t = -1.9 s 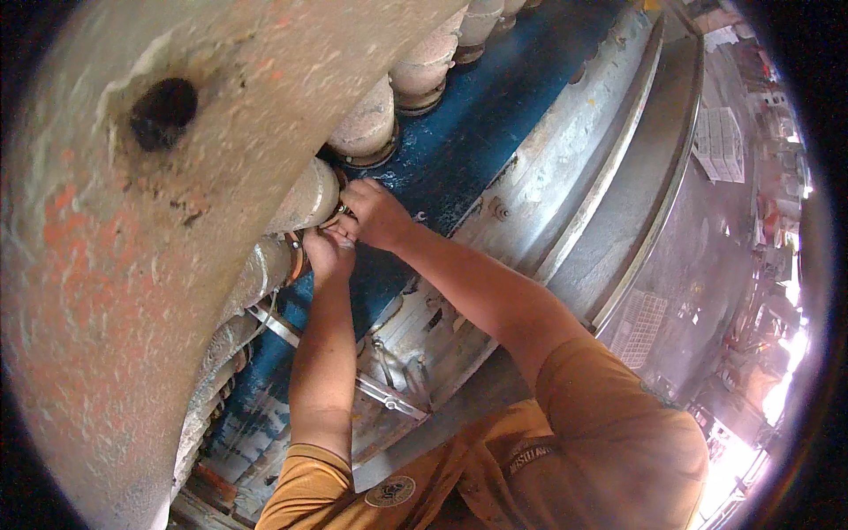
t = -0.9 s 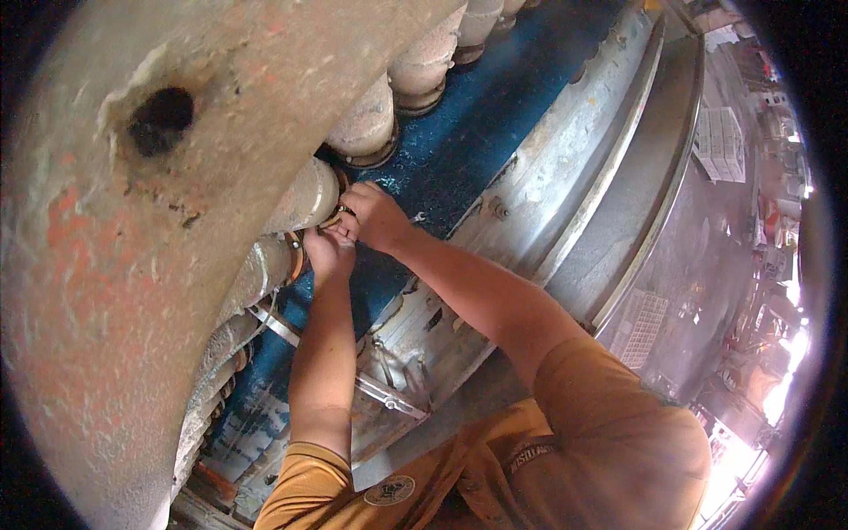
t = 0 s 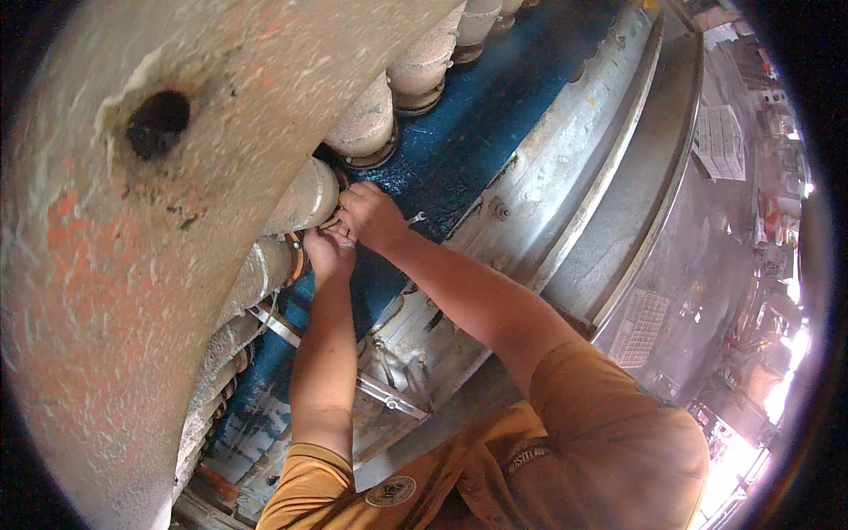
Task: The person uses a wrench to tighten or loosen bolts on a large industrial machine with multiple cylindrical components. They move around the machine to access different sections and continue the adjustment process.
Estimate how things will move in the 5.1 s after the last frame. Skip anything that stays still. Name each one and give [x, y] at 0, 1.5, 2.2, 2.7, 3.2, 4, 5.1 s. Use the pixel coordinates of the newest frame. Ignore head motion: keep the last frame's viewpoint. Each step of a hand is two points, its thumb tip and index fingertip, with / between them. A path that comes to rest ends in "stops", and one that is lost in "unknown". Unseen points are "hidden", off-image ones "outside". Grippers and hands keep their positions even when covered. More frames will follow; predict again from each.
small metal bolt: hidden hidden [578, 195] [614, 214] [620, 213] hidden hidden
left hand: [310, 214]/[327, 202] [307, 215]/[323, 201] [313, 221]/[339, 218] [433, 259]/[422, 250] [415, 247]/[410, 249] [514, 232]/[515, 227] [712, 132]/[710, 130]
right hand: [342, 216]/[346, 208] [340, 225]/[339, 217] [585, 204]/[584, 195] [620, 226]/[625, 217] [621, 224]/[623, 218] [617, 233]/[622, 226] [644, 353]/[637, 358]

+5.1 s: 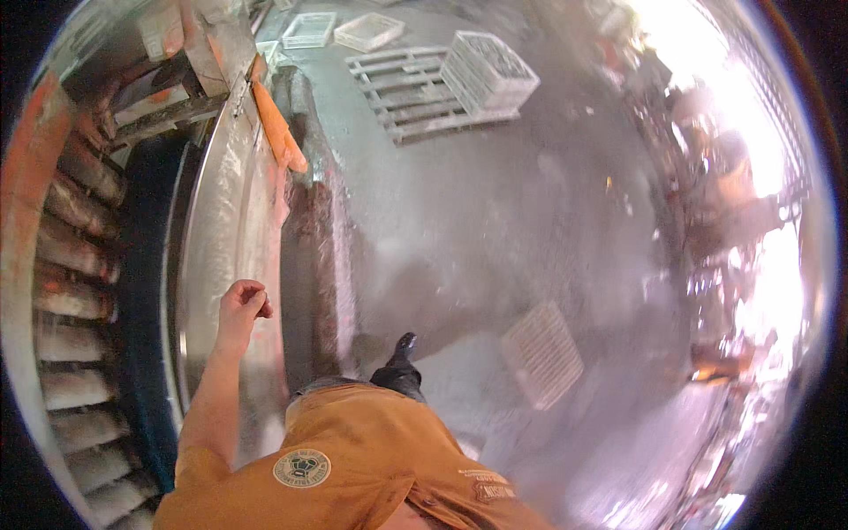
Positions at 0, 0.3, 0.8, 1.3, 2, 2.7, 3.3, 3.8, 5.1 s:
left hand: [260, 291]/[260, 288] [323, 252]/[323, 253] [288, 218]/[289, 219] [316, 168]/[317, 173] [289, 194]/[290, 197] [330, 194]/[331, 195] [412, 117]/[411, 120] [375, 131]/[374, 135] [327, 100]/[327, 104]
right hand: [493, 460]/[489, 466] [494, 335]/[492, 339] [489, 227]/[491, 233] [444, 77]/[444, 77] outside outside outside outside outside

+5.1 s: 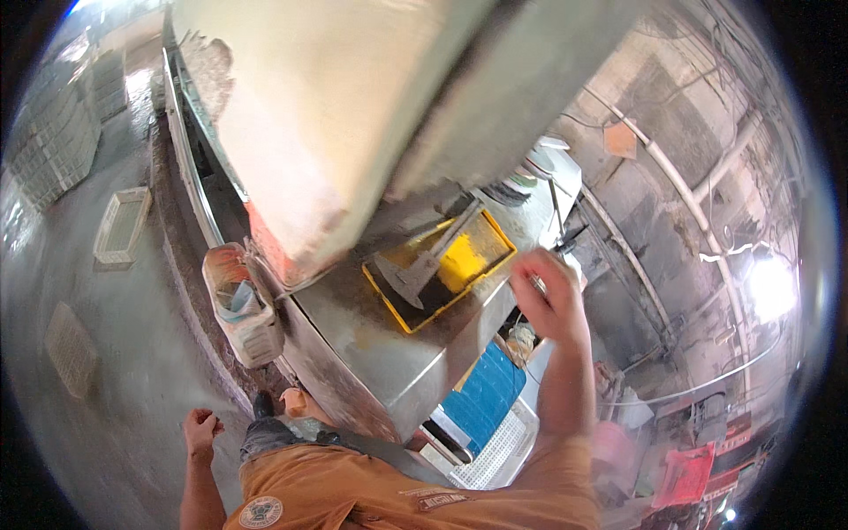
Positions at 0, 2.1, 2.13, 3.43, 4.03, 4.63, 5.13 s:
small metal bolt: hidden [95, 214] [94, 209] hidden hidden hidden [92, 127]
left hand: [214, 418]/[212, 415] [93, 218]/[92, 216] [92, 213]/[92, 212] [115, 120]/[117, 124] [87, 127]/[90, 130] stops
right hand: [518, 284]/[518, 283] [96, 214]/[98, 216] [95, 210]/[97, 212] [120, 126]/[121, 130] [88, 125]/[90, 128] stops

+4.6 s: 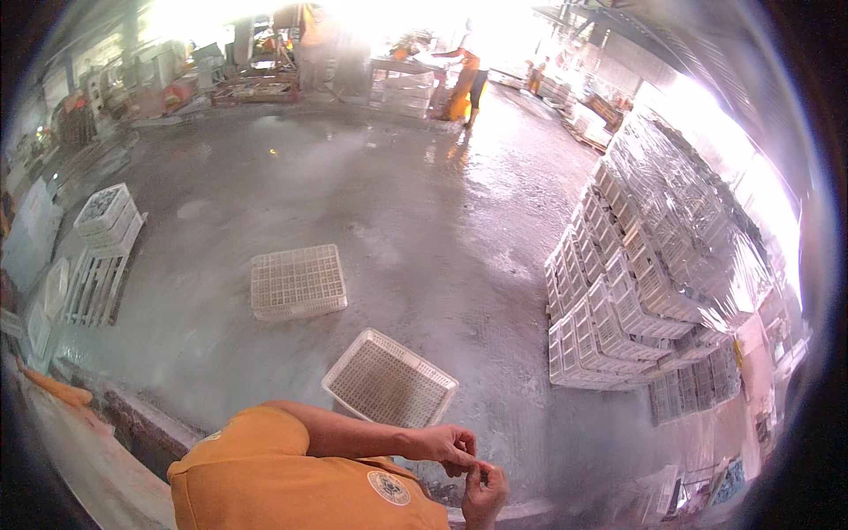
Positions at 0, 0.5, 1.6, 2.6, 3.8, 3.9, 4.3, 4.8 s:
small metal bolt: hidden [471, 475] [477, 486] [484, 488] [488, 511] [489, 517] outside outside
left hand: [478, 460]/[470, 461] [476, 462]/[473, 466] [483, 480]/[477, 483] [483, 495]/[481, 491] [486, 514]/[485, 512] [488, 520]/[486, 518] outside/[501, 529] [591, 500]/[589, 502]
right hand: [475, 467]/[478, 463] [478, 484]/[477, 475] [477, 492]/[479, 486] [474, 500]/[484, 492] [487, 516]/[489, 509] [489, 522]/[488, 517] outside unknown

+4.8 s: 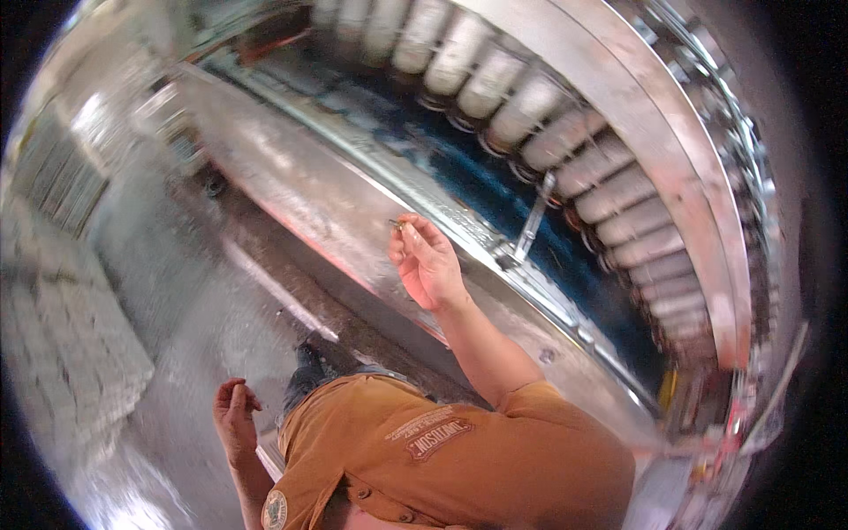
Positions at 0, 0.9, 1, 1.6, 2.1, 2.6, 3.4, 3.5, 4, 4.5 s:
small metal bolt: [396, 223] [544, 282] [534, 284] [541, 288] [545, 289] [592, 332] [594, 353] stops
left hand: [240, 387]/[243, 383] [317, 118]/[311, 112] [317, 127]/[309, 122] [318, 137]/[312, 138] [330, 135]/[323, 133] [545, 216]/[530, 202] [566, 247]/[566, 233] [566, 240]/[560, 239] [541, 216]/[542, 229] [545, 215]/[538, 229]
right hand: [413, 232]/[402, 226] [538, 287]/[541, 285] [532, 290]/[537, 285] [532, 294]/[539, 287] [537, 293]/[545, 287] [588, 334]/[592, 330] [594, 355]/[595, 356] stops

